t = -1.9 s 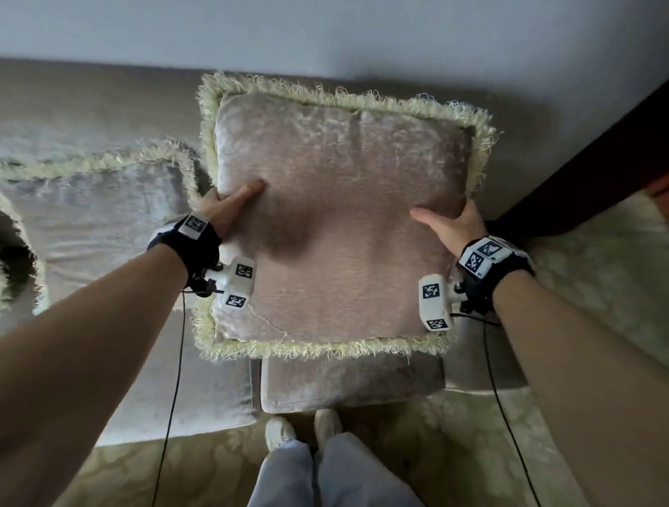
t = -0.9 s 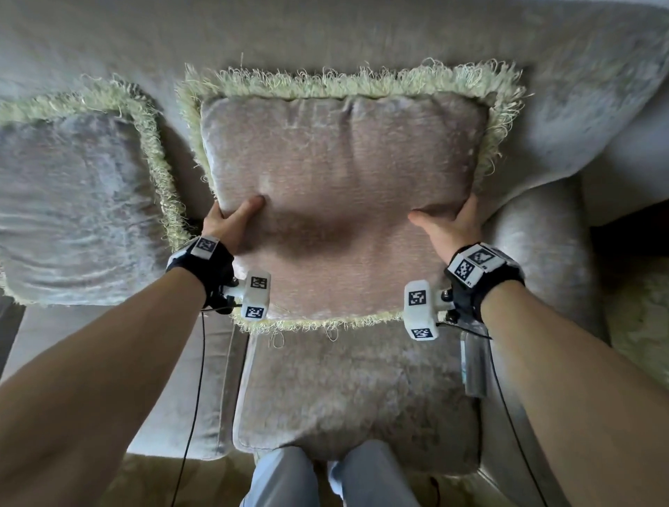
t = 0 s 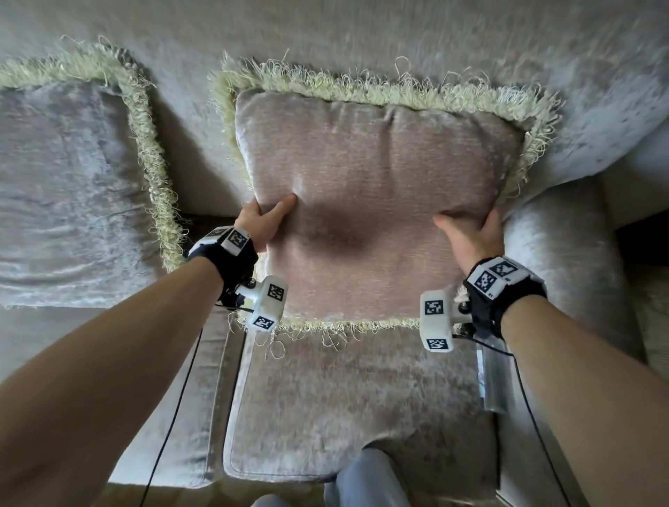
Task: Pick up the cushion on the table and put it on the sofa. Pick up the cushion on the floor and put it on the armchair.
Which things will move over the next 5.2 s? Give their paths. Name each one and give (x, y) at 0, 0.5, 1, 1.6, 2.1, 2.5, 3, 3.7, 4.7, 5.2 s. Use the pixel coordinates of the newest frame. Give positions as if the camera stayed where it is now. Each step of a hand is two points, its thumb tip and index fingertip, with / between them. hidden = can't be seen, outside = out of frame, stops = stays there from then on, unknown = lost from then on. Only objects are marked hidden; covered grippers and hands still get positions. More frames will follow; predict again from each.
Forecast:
pinkish-beige fringed cushion: (374, 209) (373, 215) (373, 214) (374, 216) (337, 240) (337, 240) (337, 240) hidden hidden hidden
left hand: (292, 196)/(278, 203) (306, 178)/(266, 151) (307, 225)/(284, 182) (321, 272)/(295, 204) (97, 311)/(46, 232) unknown
right hand: (437, 214)/(483, 203) (409, 215)/(486, 188) (397, 241)/(451, 210) (393, 250)/(453, 211) (238, 269)/(286, 201) unknown

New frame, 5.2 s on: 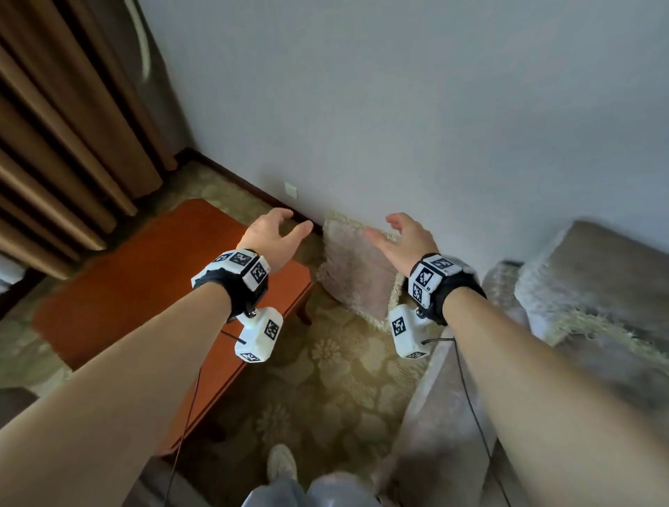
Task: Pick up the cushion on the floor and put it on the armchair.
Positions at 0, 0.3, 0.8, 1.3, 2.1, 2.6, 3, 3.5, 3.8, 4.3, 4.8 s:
taupe fringed cushion: (361, 270) (361, 270) (361, 270) (361, 270) (363, 257) (363, 259) (367, 253) (377, 212) (381, 166) (324, 115) (203, 115)
left hand: (309, 220)/(291, 212) (322, 183)/(307, 179) (351, 175)/(335, 173) (351, 200)/(338, 199) (344, 240)/(330, 243) (348, 243)/(334, 249) (347, 233)/(337, 240) (352, 185)/(338, 200) (346, 139)/(331, 154) (275, 81)/(263, 90) (117, 81)/(101, 88)
right hand: (367, 230)/(386, 219) (370, 198)/(392, 193) (389, 180)/(404, 181) (382, 207)/(395, 209) (370, 256)/(396, 260) (377, 259)/(405, 270) (381, 251)/(398, 265) (402, 210)/(424, 223) (414, 162)/(439, 172) (378, 93)/(407, 110) (267, 64)/(316, 64)

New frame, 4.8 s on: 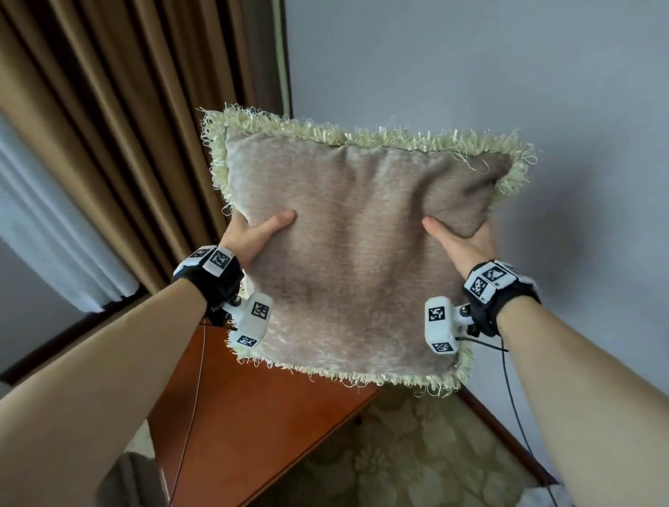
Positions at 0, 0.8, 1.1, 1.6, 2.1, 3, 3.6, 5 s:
taupe fringed cushion: (358, 253) outside hidden hidden hidden outside outside outside
right hand: (428, 218)/(467, 215) outside/(41, 363) unknown

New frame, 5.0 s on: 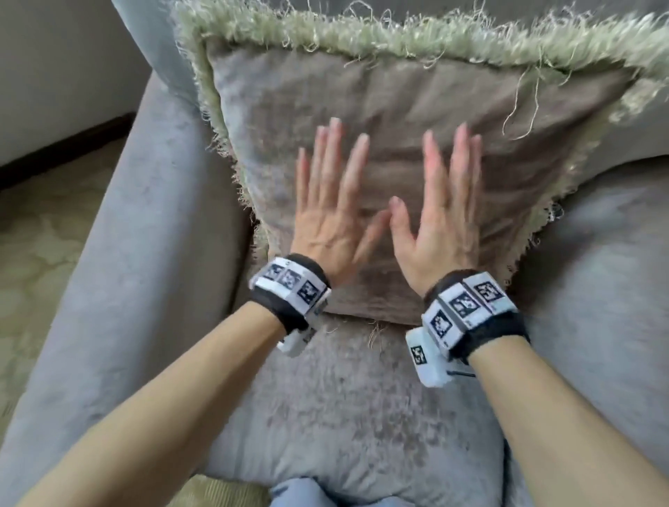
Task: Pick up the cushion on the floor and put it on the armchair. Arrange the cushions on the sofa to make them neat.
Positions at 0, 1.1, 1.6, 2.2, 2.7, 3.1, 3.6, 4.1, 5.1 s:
taupe fringed cushion: (392, 178) (377, 171) (380, 167) outside (459, 65) (437, 88) (425, 103) (449, 97) hidden
left hand: (379, 202)/(347, 144) (293, 165)/(256, 172) (277, 158)/(265, 176) outside outside/(352, 14) (347, 126)/(291, 102) (326, 107)/(285, 105) (320, 86)/(273, 61) unknown
right hand: (403, 196)/(438, 140) (431, 136)/(475, 43) (433, 113)/(448, 81) (603, 69)/(626, 91) (574, 157)/(585, 149) (488, 149)/(578, 98) (505, 133)/(547, 136) (541, 121)/(598, 87) unknown

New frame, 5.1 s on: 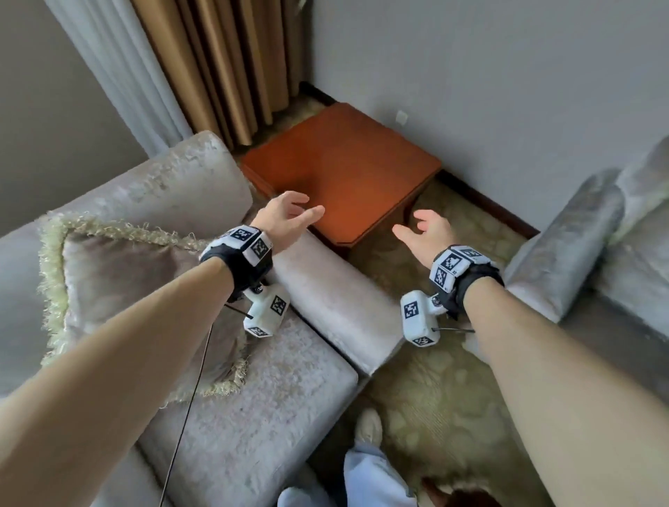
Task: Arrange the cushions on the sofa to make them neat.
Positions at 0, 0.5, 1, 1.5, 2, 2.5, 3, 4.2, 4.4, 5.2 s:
grey-beige fringed cushion: (640, 267) (640, 267) (640, 267) (640, 267) (640, 267) (640, 267) (663, 274) outside outside outside
left hand: (326, 207)/(309, 203) (604, 188)/(574, 183) outside outside outside outside/(649, 245) (664, 259)/(625, 254) outside outside outside
right hand: (394, 226)/(413, 214) outside outside outside outside outside outside outside outside outside

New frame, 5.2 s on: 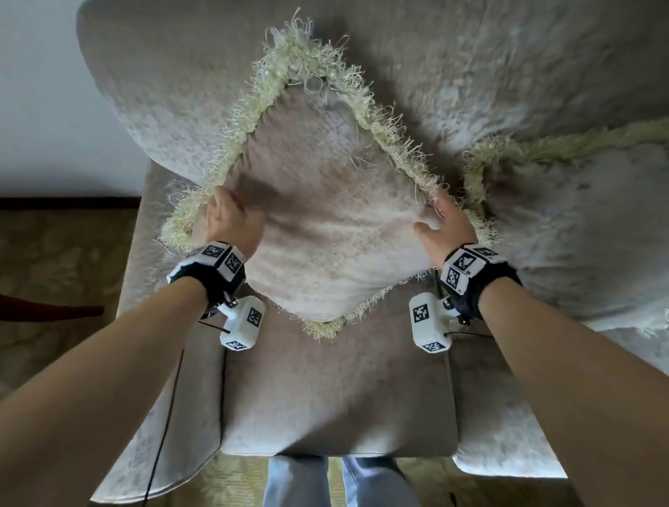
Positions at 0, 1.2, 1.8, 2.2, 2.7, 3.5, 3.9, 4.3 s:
grey-beige fringed cushion: (324, 199) (329, 215) stops
mottled grey-beige fringed cushion: (580, 230) (580, 230) (580, 230) (580, 230) (580, 230) (571, 235) (640, 220) outside
left hand: (255, 213)/(238, 207) (605, 200)/(553, 209) (651, 233)/(601, 248) (620, 233)/(562, 241) (596, 233)/(521, 251) (524, 259)/(497, 271) (588, 234)/(555, 246) (657, 163)/(617, 174)
right hand: (419, 224)/(442, 190) outside outside outside outside (657, 199)/outside outside outside

